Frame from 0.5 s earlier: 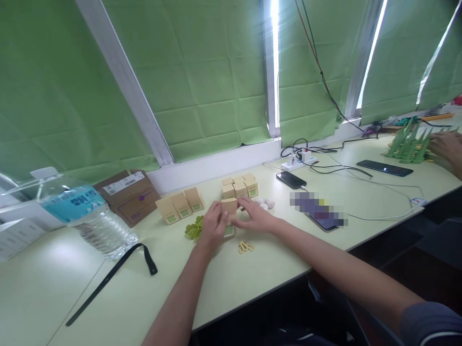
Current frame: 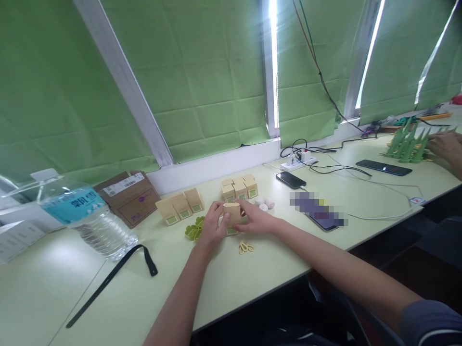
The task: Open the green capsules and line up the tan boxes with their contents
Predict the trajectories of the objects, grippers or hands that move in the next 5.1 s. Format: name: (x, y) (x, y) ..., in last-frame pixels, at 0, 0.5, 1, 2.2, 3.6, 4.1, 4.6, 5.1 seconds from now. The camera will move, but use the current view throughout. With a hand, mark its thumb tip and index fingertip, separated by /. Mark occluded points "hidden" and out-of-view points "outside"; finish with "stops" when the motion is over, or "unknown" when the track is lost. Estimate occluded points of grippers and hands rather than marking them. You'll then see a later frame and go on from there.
tan box with green label: (232, 216) (231, 216) (231, 217) (231, 214) (236, 212) (236, 212) (236, 213) (226, 207)
left hand: (229, 213)/(233, 211) (229, 213)/(232, 211) (231, 213)/(229, 210) (238, 216)/(232, 204) (243, 225)/(234, 205) (243, 224)/(234, 202) (244, 226)/(235, 204) (237, 214)/(226, 199)
right hand: (235, 229)/(232, 211) (234, 230)/(234, 208) (233, 224)/(235, 208) (235, 223)/(235, 217) (241, 210)/(239, 215) (250, 200)/(239, 198) (250, 193)/(245, 181) (250, 191)/(248, 179)

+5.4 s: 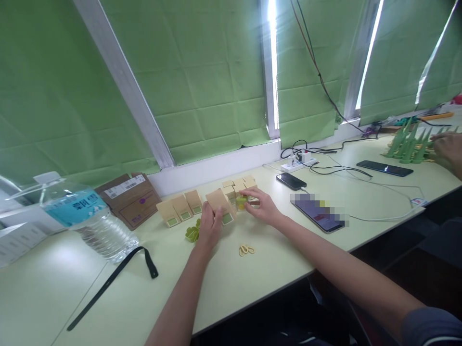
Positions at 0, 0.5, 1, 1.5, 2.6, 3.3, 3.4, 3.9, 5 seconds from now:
tan box with green label: (220, 207) (216, 204) (220, 204) (208, 188) (208, 195) stops
green capsule: (242, 203) (238, 220) (240, 220) (240, 220) (240, 221) (241, 221) (241, 221) (240, 221) (232, 215)
left hand: (220, 206)/(221, 204) (218, 207)/(217, 205) (222, 208)/(219, 208) (208, 187)/(205, 183) (207, 189)/(209, 181) (238, 218)/(239, 220) (237, 218)/(238, 221) (235, 219)/(236, 221) (226, 213)/(227, 214)
right hand: (245, 205)/(238, 194) (241, 220)/(231, 211) (238, 227)/(232, 211) (238, 227)/(233, 217) (238, 227)/(233, 217) (241, 231)/(239, 223) (241, 232)/(238, 223) (240, 234)/(235, 222) (240, 235)/(239, 225)

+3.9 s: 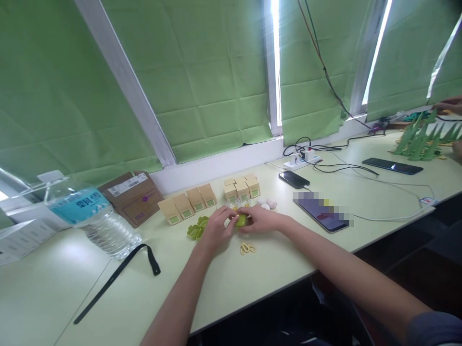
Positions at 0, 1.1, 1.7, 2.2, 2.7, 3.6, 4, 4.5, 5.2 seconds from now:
green capsule: (241, 220) (233, 214) (232, 214) (233, 216) (233, 216) (234, 217) (234, 217) (234, 217) (237, 211)
clear plastic capsule cup: hidden (242, 225) (252, 196) (253, 197) (253, 199) stops
left hand: (236, 217)/(238, 220) (227, 211)/(228, 213) (226, 211)/(227, 213) (227, 212)/(227, 213) (228, 212)/(228, 215) (229, 213)/(229, 216) (230, 213)/(229, 216) (231, 213)/(231, 215) (228, 210)/(229, 208)
right hand: (241, 232)/(236, 221) (241, 234)/(240, 223) (254, 197)/(252, 193) (255, 195)/(253, 194) (257, 196)/(253, 193) (257, 197)/(256, 197) (257, 199)/(254, 195) (239, 221)/(233, 198) (236, 222)/(235, 202)

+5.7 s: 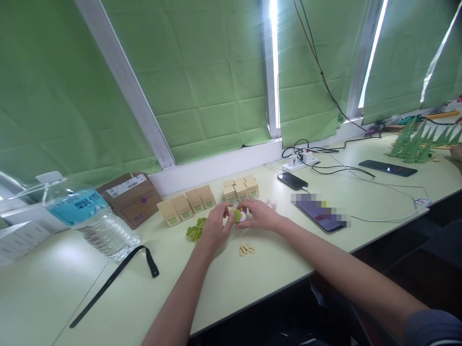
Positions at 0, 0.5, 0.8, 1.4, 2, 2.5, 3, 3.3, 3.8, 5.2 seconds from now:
left hand: (233, 214)/(234, 207) (239, 218)/(240, 215) (239, 218)/(240, 216) (238, 216)/(236, 213) (236, 216)/(238, 207) (238, 220)/(242, 209) (238, 223)/(243, 215) (239, 223)/(242, 218) (239, 223)/(241, 218) (237, 224)/(243, 212)
right hand: (237, 228)/(238, 212) (237, 227)/(237, 214) (238, 226)/(237, 214) (237, 224)/(232, 211) (238, 213)/(232, 209) (240, 214)/(235, 216) (244, 221)/(236, 220) (243, 223)/(236, 220) (243, 223)/(235, 219) (238, 226)/(234, 215)

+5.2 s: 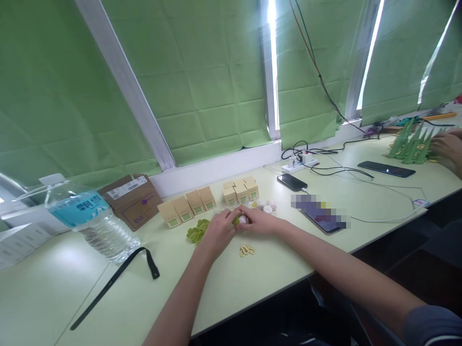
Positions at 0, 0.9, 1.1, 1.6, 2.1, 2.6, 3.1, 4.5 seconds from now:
green capsule: (236, 221) (235, 215) (234, 215) (227, 209) (230, 210) (230, 210) (231, 210) (238, 211)
white round insert: (243, 220) (242, 212) (241, 212) (245, 202) (265, 183) (269, 194) (267, 198) hidden
left hand: (238, 225)/(243, 213) (236, 220)/(236, 210) (236, 219)/(235, 209) (230, 215)/(226, 204) (232, 216)/(229, 205) (232, 216)/(230, 205) (232, 217)/(231, 205) (236, 222)/(236, 207)
right hand: (238, 227)/(235, 216) (239, 219)/(233, 206) (239, 219)/(235, 205) (243, 210)/(243, 196) (264, 191)/(263, 180) (266, 194)/(264, 189) (266, 197)/(266, 196) (239, 216)/(233, 206)

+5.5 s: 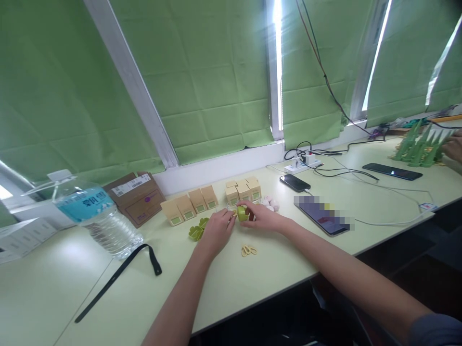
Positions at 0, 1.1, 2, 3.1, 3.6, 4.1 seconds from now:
left hand: (235, 217)/(236, 219) (235, 218)/(236, 219) (237, 221)/(239, 223) (236, 219)/(238, 221) (239, 223)/(240, 207) (241, 223)/(242, 209)

